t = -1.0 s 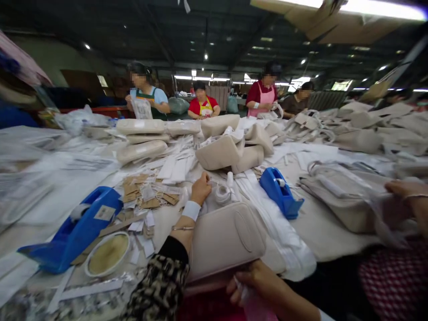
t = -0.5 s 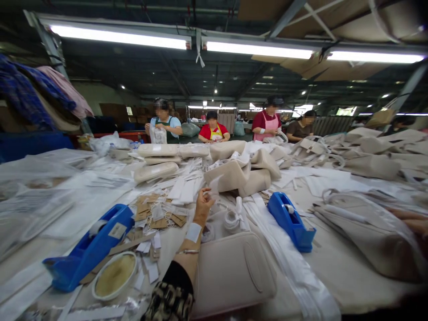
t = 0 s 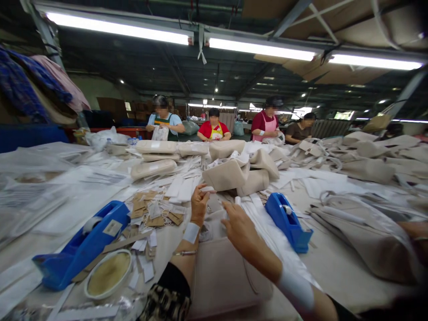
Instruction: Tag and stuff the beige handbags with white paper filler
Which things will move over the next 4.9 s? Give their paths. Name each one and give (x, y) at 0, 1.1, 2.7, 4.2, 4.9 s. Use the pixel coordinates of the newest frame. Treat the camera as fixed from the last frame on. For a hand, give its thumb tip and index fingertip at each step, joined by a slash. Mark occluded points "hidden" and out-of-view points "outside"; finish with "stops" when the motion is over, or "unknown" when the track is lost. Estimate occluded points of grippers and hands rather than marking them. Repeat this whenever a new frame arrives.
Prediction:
beige handbag: (227, 276) (227, 276) (231, 285) (224, 279) (224, 276)
long white paper strip: (211, 198) (214, 212) (220, 259) (226, 287) outside
left hand: (212, 193)/(208, 186) (215, 216)/(215, 214) (213, 221)/(219, 224) (218, 273)/(230, 262) (222, 288)/(232, 266)
right hand: (225, 223)/(221, 219) (212, 217)/(209, 222) (221, 261)/(217, 273) outside/(231, 310) outside

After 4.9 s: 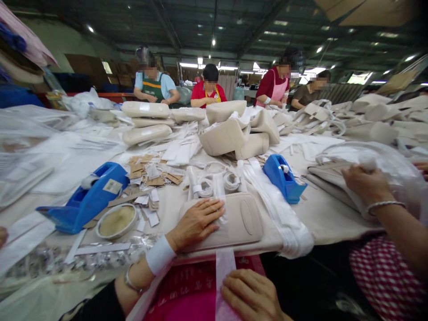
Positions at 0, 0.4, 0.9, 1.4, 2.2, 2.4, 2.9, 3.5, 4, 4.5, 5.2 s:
beige handbag: (221, 223) (214, 224) (212, 219) (222, 221) (226, 216) (229, 213) (225, 214) (221, 224) (220, 223) (223, 219) (220, 218)
long white paper strip: (225, 263) (218, 223) (219, 215) (222, 208) (221, 212) (221, 209) (220, 210) (219, 223) (221, 224) (218, 215) (219, 214)
left hand: (219, 228)/(228, 212) (215, 226)/(227, 210) (214, 223)/(218, 196) (217, 225)/(228, 209) (215, 221)/(226, 208) (216, 222)/(226, 209) (216, 222)/(225, 209) (214, 222)/(218, 208) (216, 224)/(222, 211) (218, 225)/(224, 212) (203, 202)/(197, 194)
right hand: (229, 301)/(219, 296) (223, 221)/(215, 227) (221, 198)/(221, 205) (226, 193)/(223, 193) (290, 170)/(292, 166) (302, 168)/(303, 163) (306, 193)/(306, 197) (221, 200)/(221, 205) (210, 196)/(211, 198) (216, 196)/(216, 186) (243, 192)/(248, 186)

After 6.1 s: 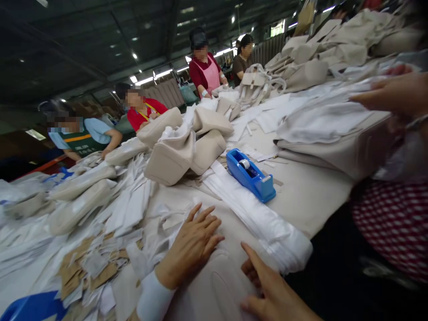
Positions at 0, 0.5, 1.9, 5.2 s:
beige handbag: (214, 285) (210, 273) hidden (192, 274)
left hand: (223, 238)/(228, 227) (214, 235)/(224, 230) unknown
right hand: (250, 307)/(242, 245) (219, 279)/(223, 219) unknown

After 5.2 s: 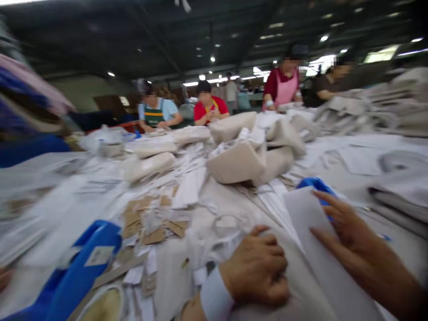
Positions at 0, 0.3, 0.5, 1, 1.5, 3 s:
beige handbag: (257, 299) (303, 320) (308, 319) (299, 318) outside outside
wide white paper strip: hidden outside outside outside outside (319, 308)
left hand: (286, 290)/(281, 286) (288, 277)/(294, 284) (296, 277)/(301, 283) (293, 277)/(297, 282) (295, 281)/(304, 288) (308, 285)/(303, 286)

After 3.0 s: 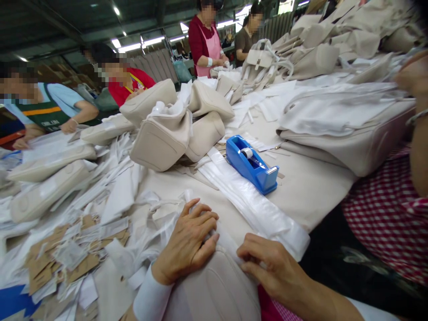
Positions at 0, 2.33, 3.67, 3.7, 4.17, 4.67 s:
beige handbag: (211, 287) outside outside outside outside (146, 298)
left hand: (218, 236)/(218, 238) (223, 229)/(225, 230) outside outside outside/(132, 302) unknown

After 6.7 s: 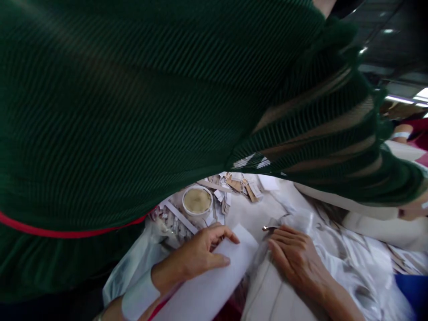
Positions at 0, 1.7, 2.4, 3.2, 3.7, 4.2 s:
beige handbag: (284, 294) (276, 291) (284, 308) hidden hidden (277, 279)
wide white paper strip: (217, 276) (242, 280) (243, 255) hidden hidden (247, 255)
left hand: (229, 265)/(239, 244) (249, 270)/(260, 262) (245, 264)/(247, 275) unknown
right hand: (270, 242)/(275, 262) (260, 238)/(263, 250) (259, 235)/(268, 256) unknown

